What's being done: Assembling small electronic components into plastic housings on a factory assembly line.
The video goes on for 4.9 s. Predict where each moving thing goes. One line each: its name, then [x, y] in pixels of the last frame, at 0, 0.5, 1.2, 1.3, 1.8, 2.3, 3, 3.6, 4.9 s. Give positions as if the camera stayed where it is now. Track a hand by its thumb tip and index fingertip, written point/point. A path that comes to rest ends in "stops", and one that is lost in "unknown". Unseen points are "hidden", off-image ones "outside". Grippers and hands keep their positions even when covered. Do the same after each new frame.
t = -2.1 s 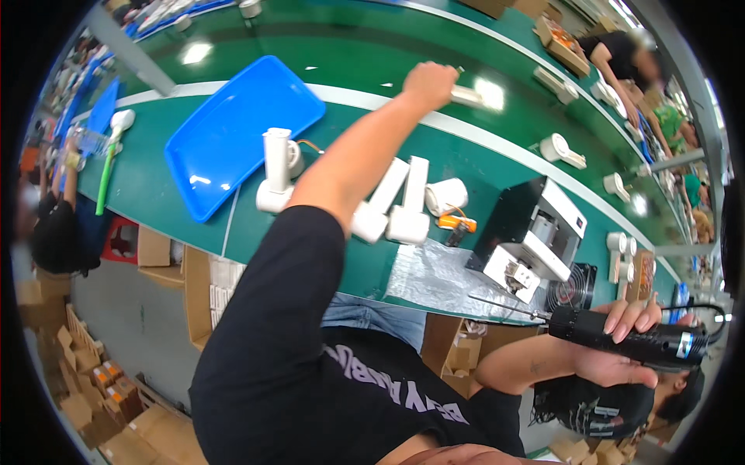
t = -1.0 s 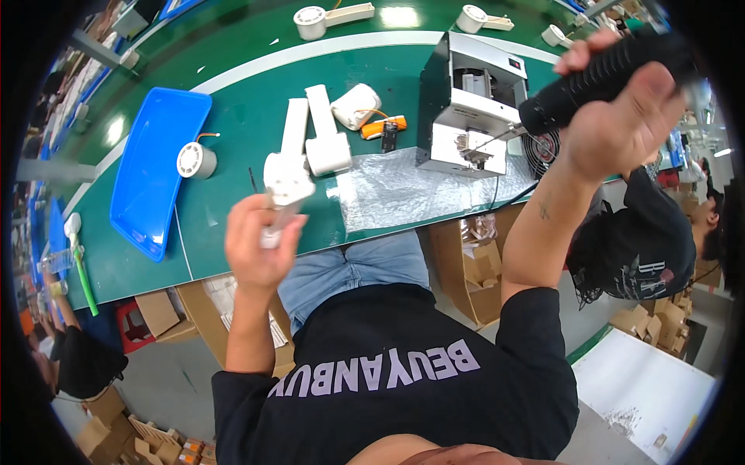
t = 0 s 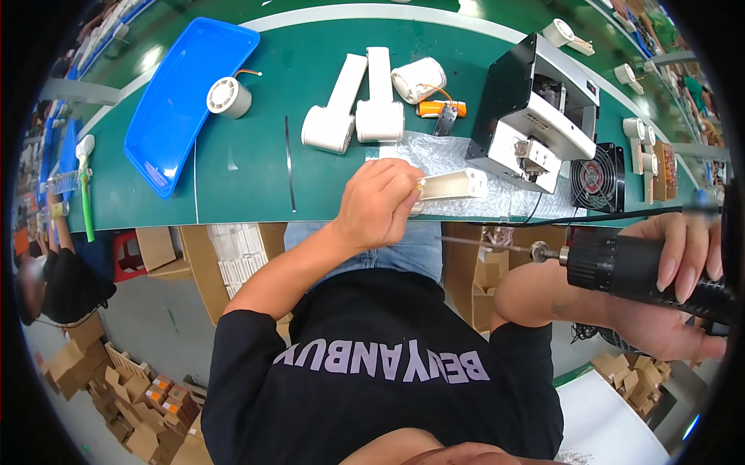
black electric screwdriver: [646, 270] [615, 211] [592, 205] [592, 205] [592, 221] [668, 286] [650, 229] [588, 175] [677, 161]
white plastic fan housing: [442, 186] [438, 192] [442, 195] [442, 195] [433, 201] [429, 199] [428, 192] [413, 191] [425, 180]
left hand: [413, 192]/[417, 184] [408, 182]/[418, 179] [416, 189]/[425, 183] [416, 189]/[425, 184] [402, 182]/[416, 178] [388, 169]/[399, 174] [376, 175]/[389, 175] [369, 173]/[382, 177] [366, 166]/[377, 173]

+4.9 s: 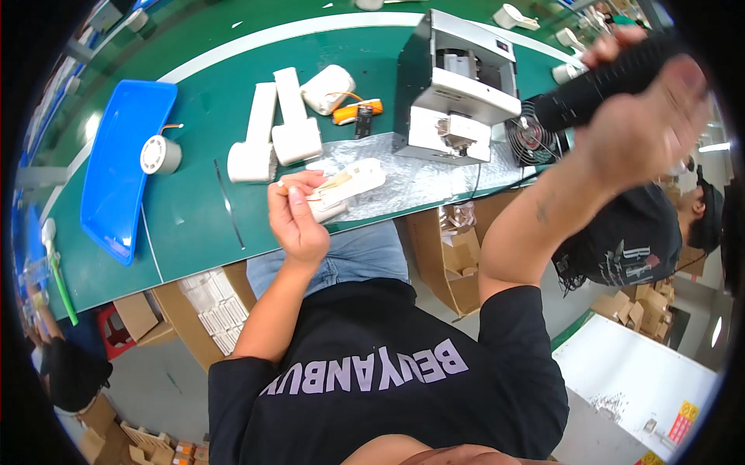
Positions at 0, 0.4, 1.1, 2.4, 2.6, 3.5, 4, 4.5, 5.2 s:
black electric screwdriver: [605, 84] [593, 95] [527, 161] [659, 204] [642, 160] [593, 42] [605, 200] [526, 121] [456, 107]
white plastic fan housing: [340, 188] [350, 194] [341, 201] outside outside [264, 15] stops
white plastic fan housing: [256, 137] [256, 137] [256, 137] [256, 137] [256, 137] [244, 165] [326, 189] [307, 173] [313, 194]
left hand: [294, 189]/[307, 192] [298, 196]/[310, 197] [313, 193]/[330, 190] outside/[235, 10] outside/[230, 1] [266, 184]/[250, 175] [310, 189]/[297, 192] [315, 191]/[289, 163] [323, 200]/[293, 188]

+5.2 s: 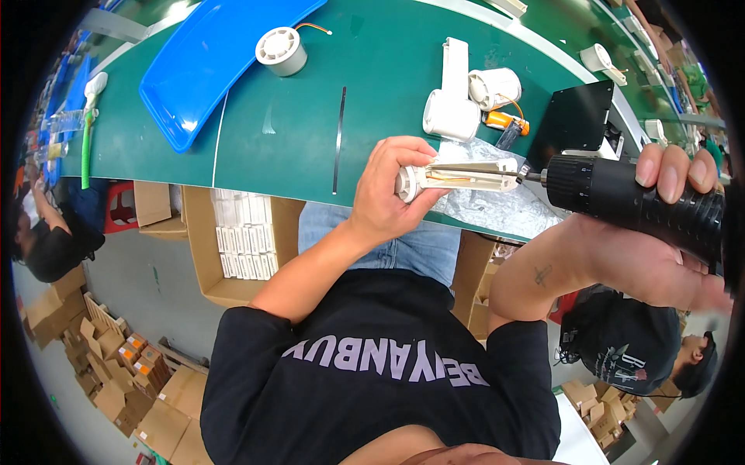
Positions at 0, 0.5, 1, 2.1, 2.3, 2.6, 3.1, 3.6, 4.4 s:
black electric screwdriver: [634, 200] [626, 192] [696, 290] [643, 240] [642, 242] [637, 249] [634, 265] [710, 233] [663, 291]
white plastic fan housing: [448, 178] [449, 178] [434, 171] [471, 199] [470, 200] [471, 201] [475, 195] [448, 152] [483, 193]
left hand: [440, 184]/[426, 159] [445, 189]/[425, 158] [435, 189]/[430, 161] [456, 203]/[456, 180] [455, 202]/[457, 180] [455, 202]/[457, 181] [463, 203]/[462, 177] [438, 172]/[437, 162] [449, 174]/[468, 149]
right hand: [708, 313]/[707, 176] [705, 308]/[697, 164] unknown

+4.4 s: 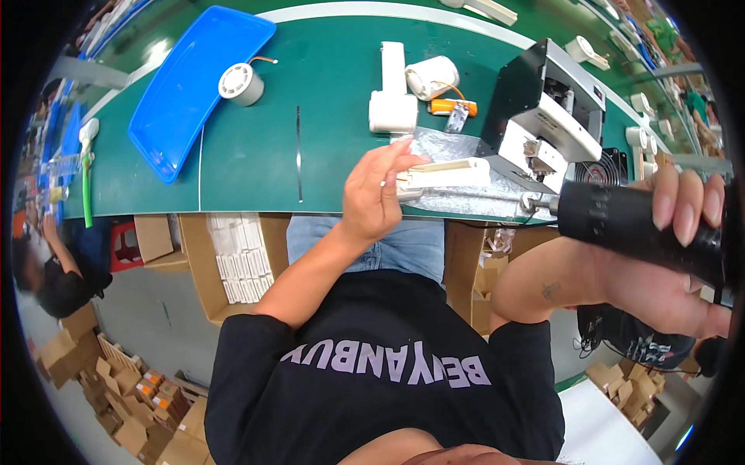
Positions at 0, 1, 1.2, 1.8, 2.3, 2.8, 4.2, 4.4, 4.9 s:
black electric screwdriver: [640, 227] [597, 190] [602, 198] [657, 227] [682, 225] [694, 241] [632, 196] [603, 163] [593, 159]
white plastic fan housing: [433, 177] [433, 186] [433, 187] [436, 186] outside outside stops
white plastic fan housing: [393, 93] [393, 93] [393, 93] [393, 93] [393, 93] [393, 93] [414, 163] stops
left hand: [397, 166]/[409, 138] [398, 177]/[411, 153] [399, 179]/[413, 154] [396, 177]/[418, 159] outside [391, 99]/[363, 75] [377, 142]/[381, 144] stops

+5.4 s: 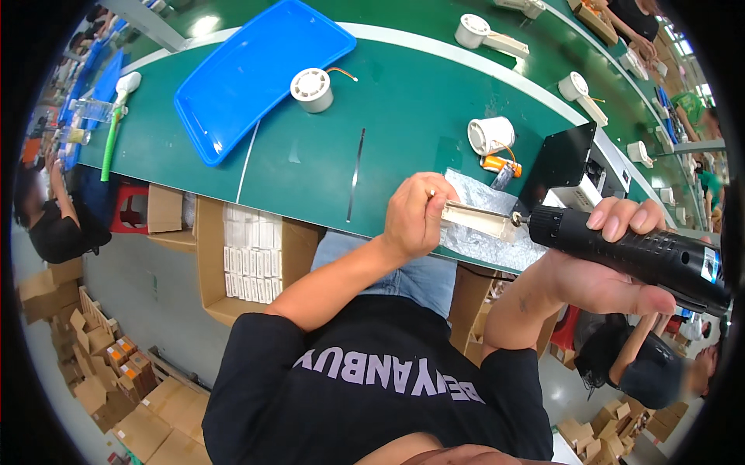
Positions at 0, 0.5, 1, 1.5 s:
black electric screwdriver: [623, 250] [684, 252] [647, 286] [623, 258]
white plastic fan housing: [469, 219] [464, 201] [475, 213] [475, 213]
left hand: [444, 193]/[440, 196] [430, 182]/[437, 187] [442, 190]/[445, 197] [442, 189]/[448, 195]

